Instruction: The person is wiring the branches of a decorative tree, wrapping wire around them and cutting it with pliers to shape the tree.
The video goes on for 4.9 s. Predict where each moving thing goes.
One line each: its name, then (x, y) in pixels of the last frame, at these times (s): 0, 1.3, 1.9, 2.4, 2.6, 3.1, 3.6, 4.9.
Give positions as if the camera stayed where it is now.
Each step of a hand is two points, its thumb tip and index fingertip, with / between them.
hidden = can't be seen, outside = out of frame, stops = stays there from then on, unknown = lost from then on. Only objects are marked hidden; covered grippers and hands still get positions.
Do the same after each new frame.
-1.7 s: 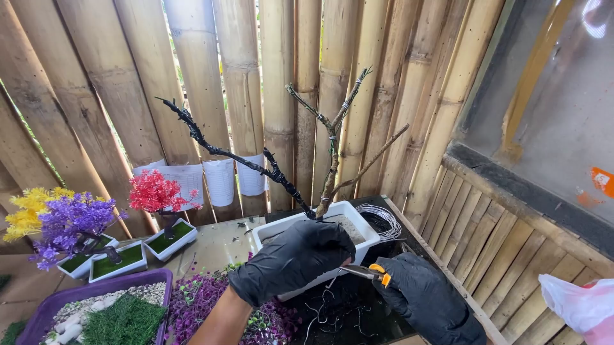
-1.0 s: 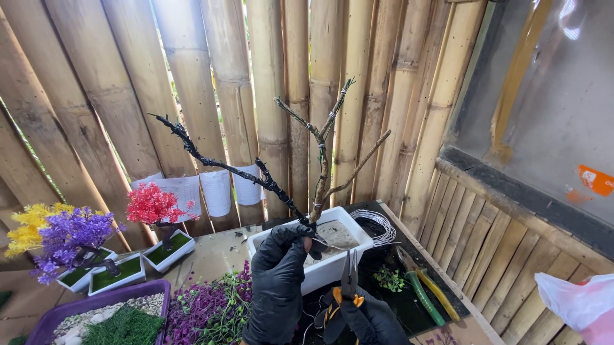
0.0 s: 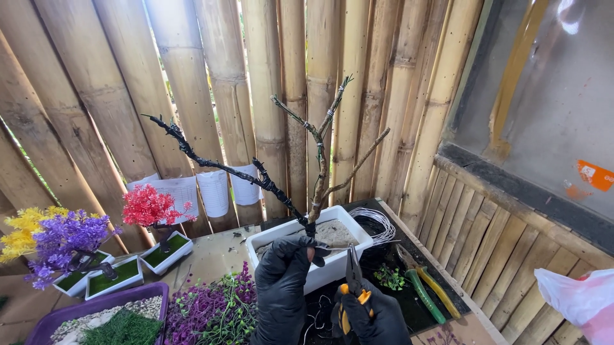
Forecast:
short piece of silver wire: (334, 248) (280, 121) (286, 109) (285, 111) (284, 110) (278, 110) hidden hidden
left hand: (312, 250)/(311, 244) (275, 118)/(271, 117) (276, 122)/(267, 112) (291, 111)/(292, 114) (292, 110)/(291, 113) (292, 112)/(293, 113) (290, 113)/(293, 115) (274, 111)/(281, 115)

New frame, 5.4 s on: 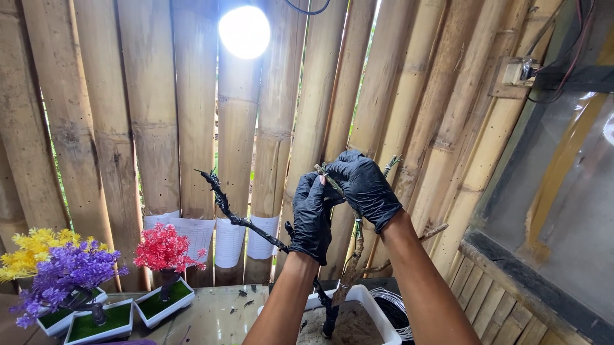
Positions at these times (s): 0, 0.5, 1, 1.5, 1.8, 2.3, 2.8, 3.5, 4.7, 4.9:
left hand: (325, 172)/(328, 175) (332, 173)/(335, 171) (328, 171)/(330, 174) (326, 175)/(318, 168) (331, 171)/(328, 166) (331, 169)/(330, 168) (324, 169)/(323, 170) (322, 172)/(323, 173) (321, 180)/(317, 184) (320, 178)/(320, 183)
right hand: (323, 173)/(323, 177) (326, 170)/(325, 170) (325, 169)/(323, 171) (329, 166)/(323, 169) (327, 164)/(322, 170) (330, 165)/(330, 166) (330, 166)/(328, 169) (324, 172)/(326, 171) (334, 177)/(333, 182) (334, 178)/(333, 183)

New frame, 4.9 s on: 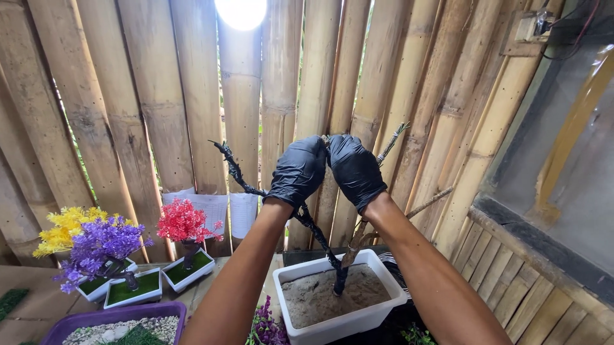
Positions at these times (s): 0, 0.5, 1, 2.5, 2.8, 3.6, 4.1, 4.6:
left hand: (321, 147)/(322, 153) (322, 154)/(321, 156) (322, 151)/(319, 157) (324, 139)/(319, 138) (332, 142)/(325, 131) (333, 129)/(327, 146) (336, 134)/(336, 149) (335, 132)/(336, 145)
right hand: (335, 147)/(335, 152) (330, 144)/(324, 134) (327, 156)/(332, 146) (333, 151)/(329, 144) (331, 150)/(330, 147) (333, 139)/(332, 151) (341, 132)/(339, 149) (337, 141)/(339, 141)

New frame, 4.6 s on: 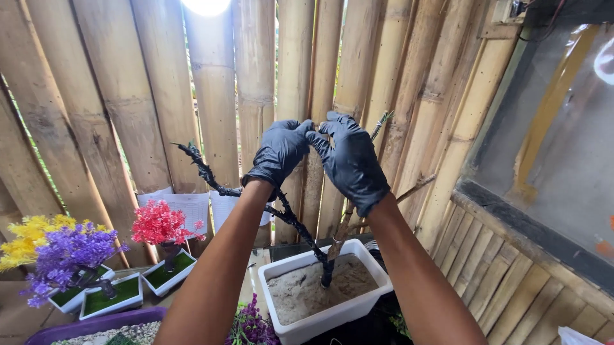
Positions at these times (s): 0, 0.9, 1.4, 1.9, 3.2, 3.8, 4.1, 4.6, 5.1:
orange-handled needle-nose pliers: hidden outside (406, 329) (419, 304) (341, 146) (334, 150) (330, 150) (338, 165) (316, 178)
left hand: (309, 125)/(311, 138) (313, 125)/(303, 143) (312, 126)/(308, 140) (310, 125)/(310, 126) (307, 130)/(309, 128) (307, 130)/(310, 131) (306, 131)/(311, 132) (306, 130)/(310, 135) (300, 126)/(308, 139)
right hand: (309, 135)/(312, 135) outside unknown

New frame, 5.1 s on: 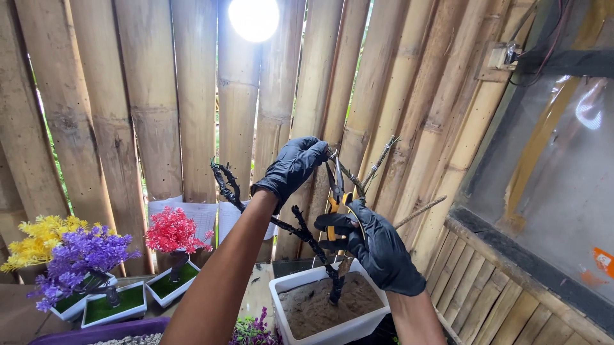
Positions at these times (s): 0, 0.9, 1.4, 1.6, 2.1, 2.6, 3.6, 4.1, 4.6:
orange-handled needle-nose pliers: (338, 194) (324, 184) (324, 182) (326, 181) (329, 182) (315, 180) (318, 180) (373, 187) (358, 176)
left hand: (326, 144)/(330, 157) (327, 145)/(328, 149) (326, 144)/(329, 145) (327, 145)/(328, 145) (329, 143)/(331, 146) (328, 145)/(330, 149) stops
right hand: (355, 204)/(335, 199) (328, 202)/(315, 199) (333, 199)/(310, 195) (334, 196)/(308, 194) (331, 217)/(337, 194) (320, 201)/(316, 192) (323, 202)/(322, 185) (378, 217)/(386, 217) (367, 203)/(378, 195)

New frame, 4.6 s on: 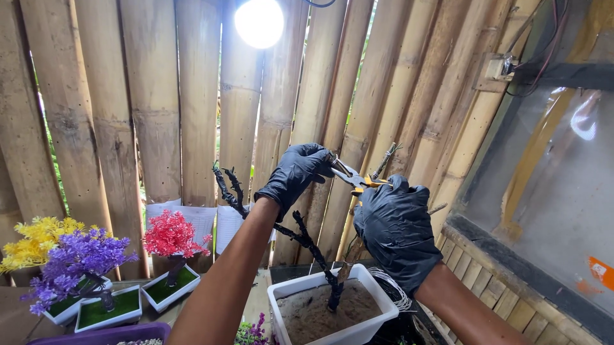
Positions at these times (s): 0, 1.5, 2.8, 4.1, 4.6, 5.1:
orange-handled needle-nose pliers: (360, 182) (355, 177) (352, 168) (357, 150) stops
right hand: (368, 209)/(379, 201) (355, 211)/(369, 188) (359, 183)/(370, 181) (372, 158)/(385, 153) (373, 155)/(375, 143) (365, 143)/(365, 137)

